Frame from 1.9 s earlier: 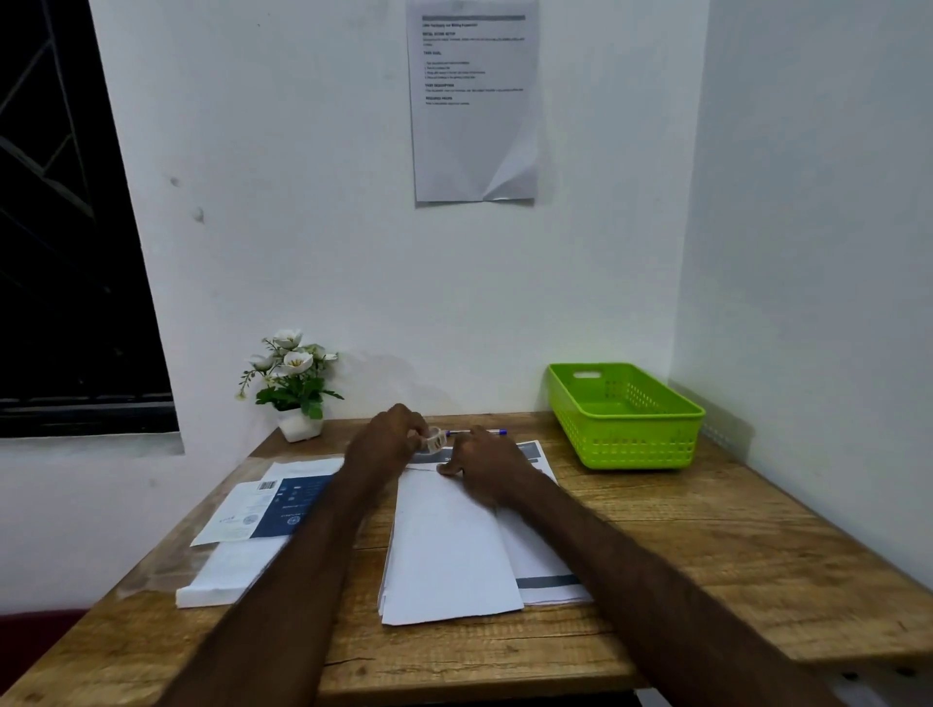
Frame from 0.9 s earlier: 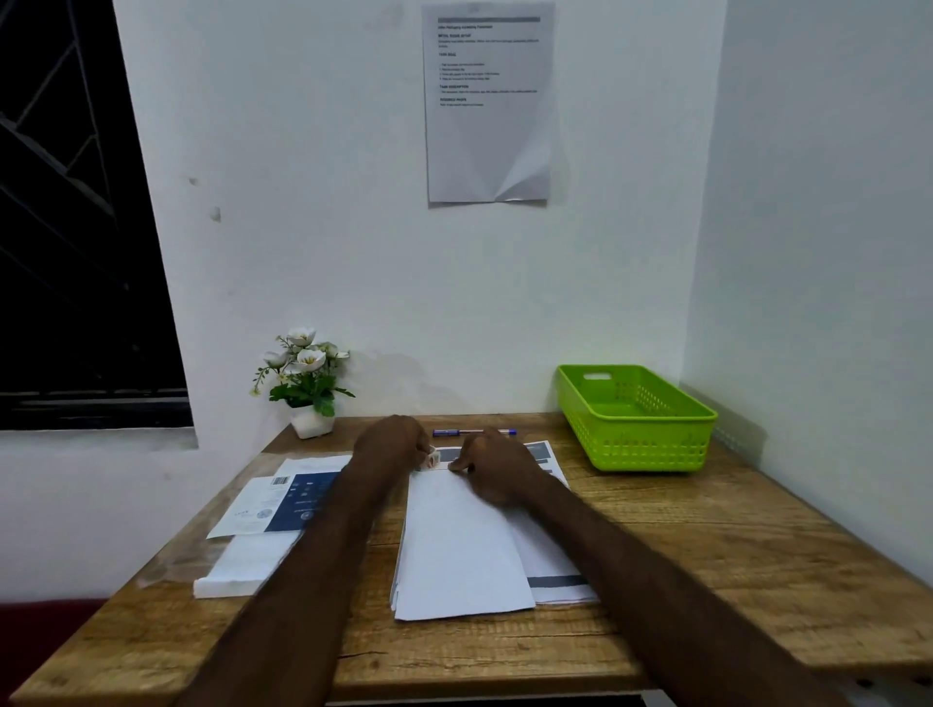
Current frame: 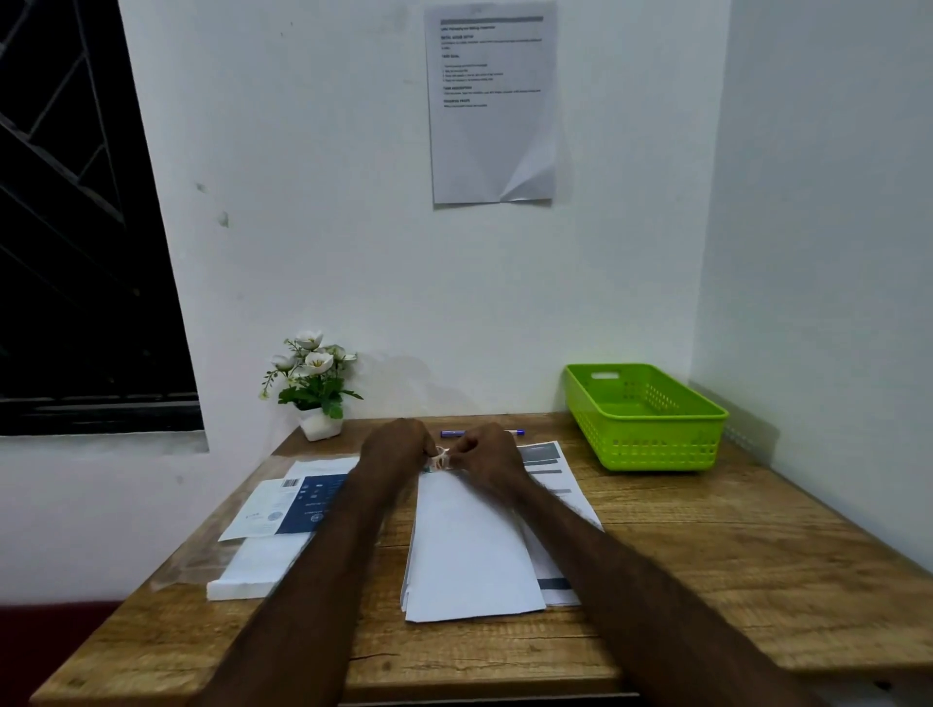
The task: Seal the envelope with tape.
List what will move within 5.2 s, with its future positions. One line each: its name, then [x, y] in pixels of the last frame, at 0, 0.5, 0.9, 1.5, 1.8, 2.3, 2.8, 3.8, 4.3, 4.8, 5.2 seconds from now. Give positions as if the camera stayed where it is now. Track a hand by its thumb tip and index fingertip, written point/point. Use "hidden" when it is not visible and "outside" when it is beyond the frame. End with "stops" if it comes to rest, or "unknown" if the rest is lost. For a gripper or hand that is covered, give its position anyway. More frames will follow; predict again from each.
clear tape roll: [433, 462] [435, 462] [434, 462] [437, 456] [454, 436] [440, 458] hidden hidden hidden hidden hidden
tape strip with printed end tab: [442, 461] [443, 460] [450, 455] [487, 431] [483, 440] [477, 419] [480, 419] [485, 465] [485, 466] [483, 463] [475, 435]
left hand: [425, 458]/[433, 450] [424, 454]/[423, 442] [424, 451]/[420, 437] [439, 454]/[429, 455] [480, 427]/[478, 429] [470, 411]/[470, 420] [463, 415]/[468, 421] [470, 462]/[478, 444] [465, 456]/[475, 438] [477, 438]/[482, 440] [464, 422]/[467, 430]
right hand: [448, 464]/[448, 465] [453, 464]/[455, 466] [459, 457]/[460, 456] [498, 436]/[507, 434] [499, 446]/[501, 441] [484, 418]/[489, 427] [484, 420]/[491, 430] [495, 469]/[507, 468] [493, 468]/[508, 466] [487, 454]/[498, 462] [480, 439]/[496, 447]

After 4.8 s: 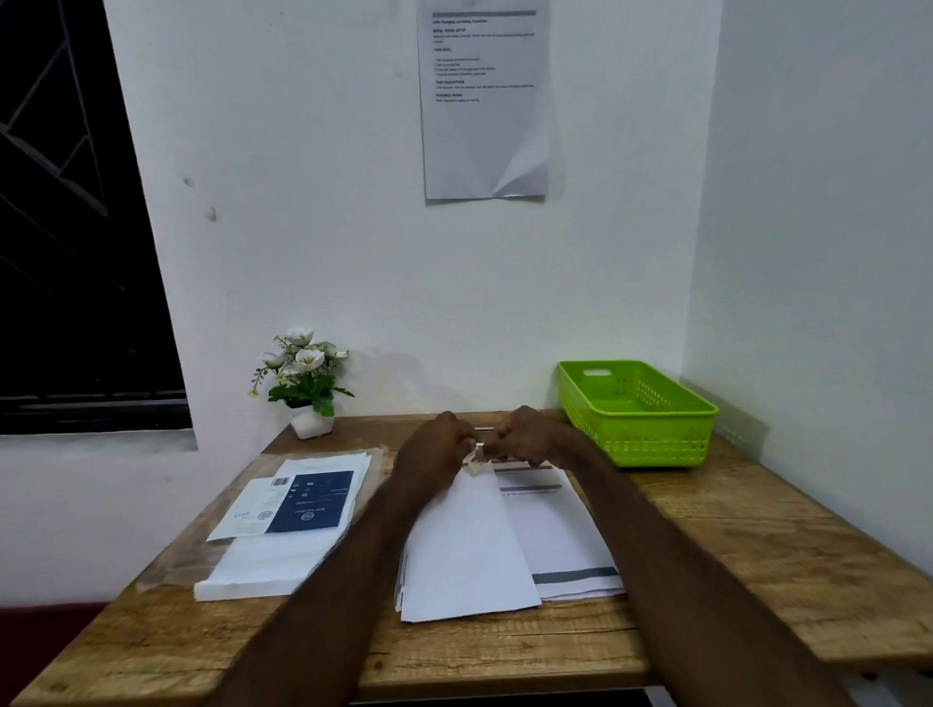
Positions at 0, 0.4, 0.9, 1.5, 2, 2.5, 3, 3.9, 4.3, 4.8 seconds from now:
clear tape roll: hidden hidden hidden [425, 457] [427, 455] [391, 438] stops
tape strip with printed end tab: [475, 461] [467, 433] [464, 404] [466, 428] [457, 458] [454, 461] [450, 464] [455, 463] [475, 439] [481, 426]
left hand: [469, 436]/[474, 438] [456, 420]/[459, 428] [460, 405]/[458, 409] [413, 410]/[413, 405] [425, 463]/[425, 460] [385, 435]/[380, 434] [436, 463]/[430, 466] [445, 464]/[437, 471] [446, 437]/[448, 438] [468, 414]/[464, 426]
right hand: [480, 452]/[490, 460] [472, 438]/[489, 445] [466, 405]/[471, 417] [465, 427]/[472, 436] [458, 457]/[472, 466] [460, 458]/[475, 464] [456, 461]/[470, 468] [459, 466]/[471, 472] [480, 435]/[477, 445] [485, 424]/[494, 433]

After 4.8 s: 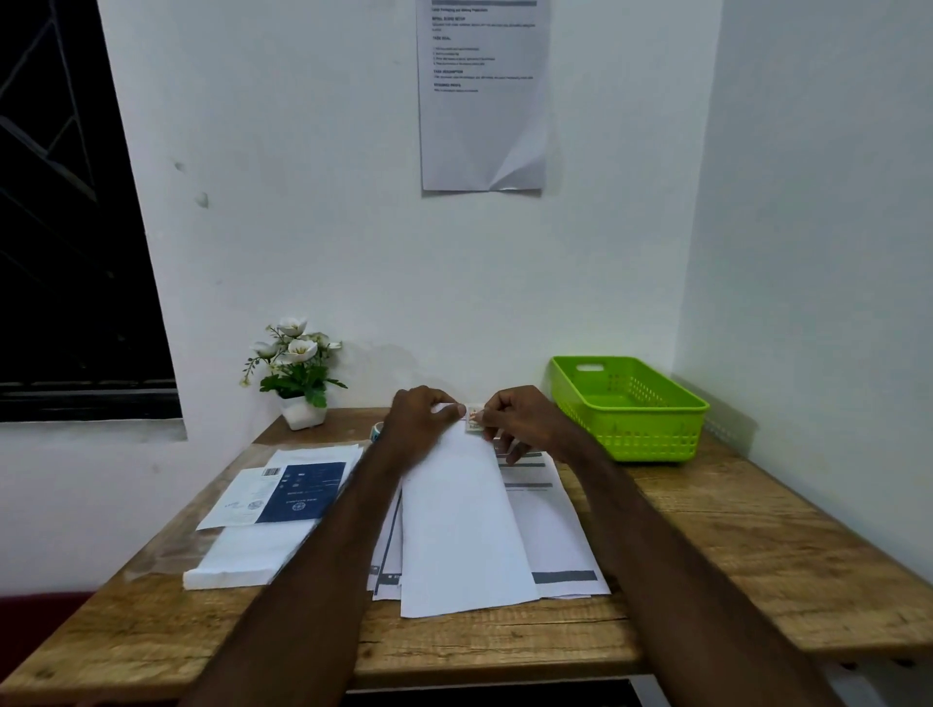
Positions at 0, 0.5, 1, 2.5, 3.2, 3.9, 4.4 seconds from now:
white envelope: [461, 516] [462, 510] [462, 510] [467, 506] [450, 504] [458, 489] [457, 482]
tape strip with printed end tab: [474, 418] [475, 413] [475, 410] [475, 405] [475, 399] [474, 388] [476, 378]
left hand: [462, 406]/[457, 418] [460, 400]/[461, 406] [464, 396]/[465, 400] [465, 395]/[468, 394] [467, 390]/[468, 391] [445, 389]/[444, 397] [434, 378]/[435, 387]
right hand: [478, 416]/[487, 425] [482, 411]/[491, 421] [481, 411]/[494, 422] [472, 408]/[492, 414] [465, 407]/[486, 425] [488, 382]/[483, 407] [476, 385]/[470, 411]

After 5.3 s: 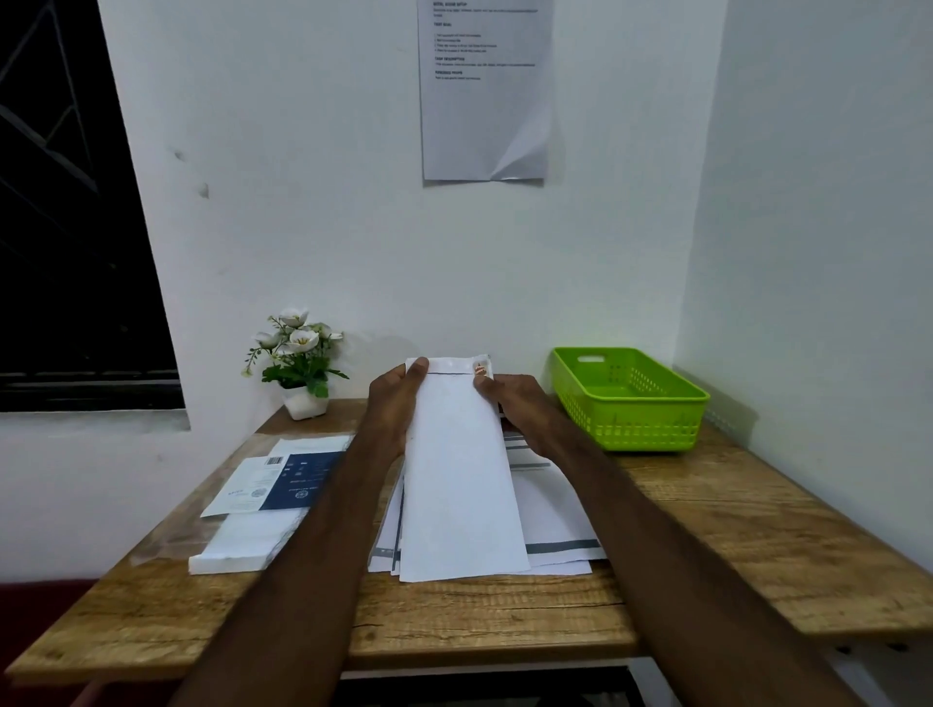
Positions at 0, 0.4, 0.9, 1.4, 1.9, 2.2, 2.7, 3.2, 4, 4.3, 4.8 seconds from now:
white envelope: [459, 468] [464, 468] [470, 472] [460, 469] [461, 469] [461, 468] [463, 468] [462, 469] [463, 469] [461, 468] [576, 327]
tape strip with printed end tab: [480, 367] [474, 365] [478, 371] [479, 366] [478, 366] [473, 365] [476, 366] [481, 371] [479, 372] [476, 369] [562, 220]
right hand: [479, 380]/[470, 395] [481, 360]/[474, 377] [484, 368]/[497, 387] [475, 368]/[484, 390] [476, 372]/[468, 389] [476, 361]/[471, 378] [478, 368]/[474, 382] [476, 375]/[467, 388] [486, 438]/[473, 428] [487, 469]/[477, 461] [593, 314]/[601, 321]

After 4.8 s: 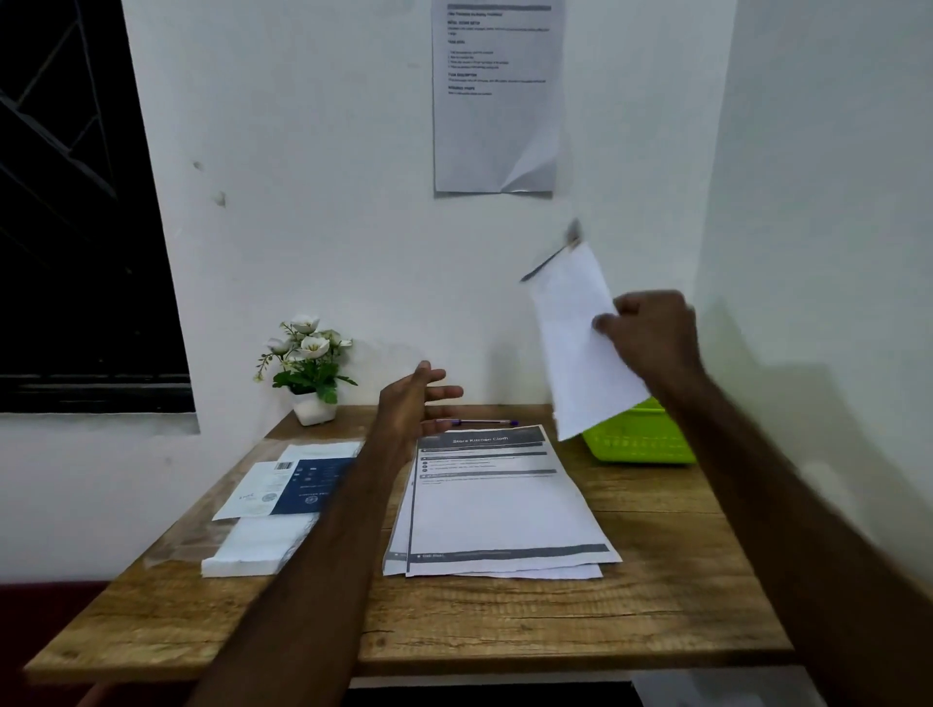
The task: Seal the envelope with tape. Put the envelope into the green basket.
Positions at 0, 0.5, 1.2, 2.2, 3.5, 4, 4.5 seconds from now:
white envelope: [586, 338] [611, 365] [648, 405] stops
left hand: [425, 364]/[446, 378] [430, 368]/[453, 389] [431, 368]/[455, 392] [408, 423]/[416, 424] [436, 456]/[412, 455] [438, 460]/[406, 447] [427, 449]/[411, 446]
right hand: [603, 325]/[610, 332] [610, 361]/[607, 354] [616, 335]/[615, 345] [499, 415]/[497, 403] [510, 456]/[528, 437] [503, 460]/[524, 440] [503, 464]/[527, 444]

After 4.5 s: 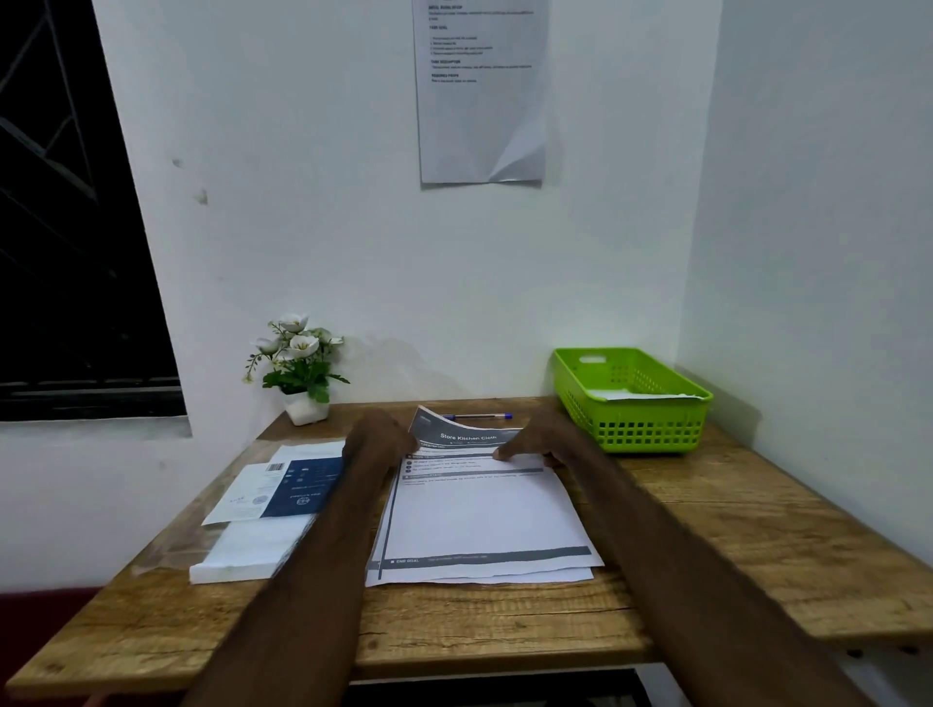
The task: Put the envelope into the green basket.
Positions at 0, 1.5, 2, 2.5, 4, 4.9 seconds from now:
printed sheet with gray bands: [481, 494] [461, 428] [459, 426] [460, 425] [455, 422] [452, 409]
left hand: [420, 446]/[404, 443] [409, 383]/[425, 382] [406, 374]/[426, 376] [407, 374]/[415, 365] [401, 358]/[412, 357] [381, 365]/[409, 372]
right hand: [497, 459]/[522, 437] [524, 358]/[512, 339] [535, 377]/[501, 350] [534, 365]/[510, 340] [506, 358]/[503, 358] [525, 374]/[499, 352]

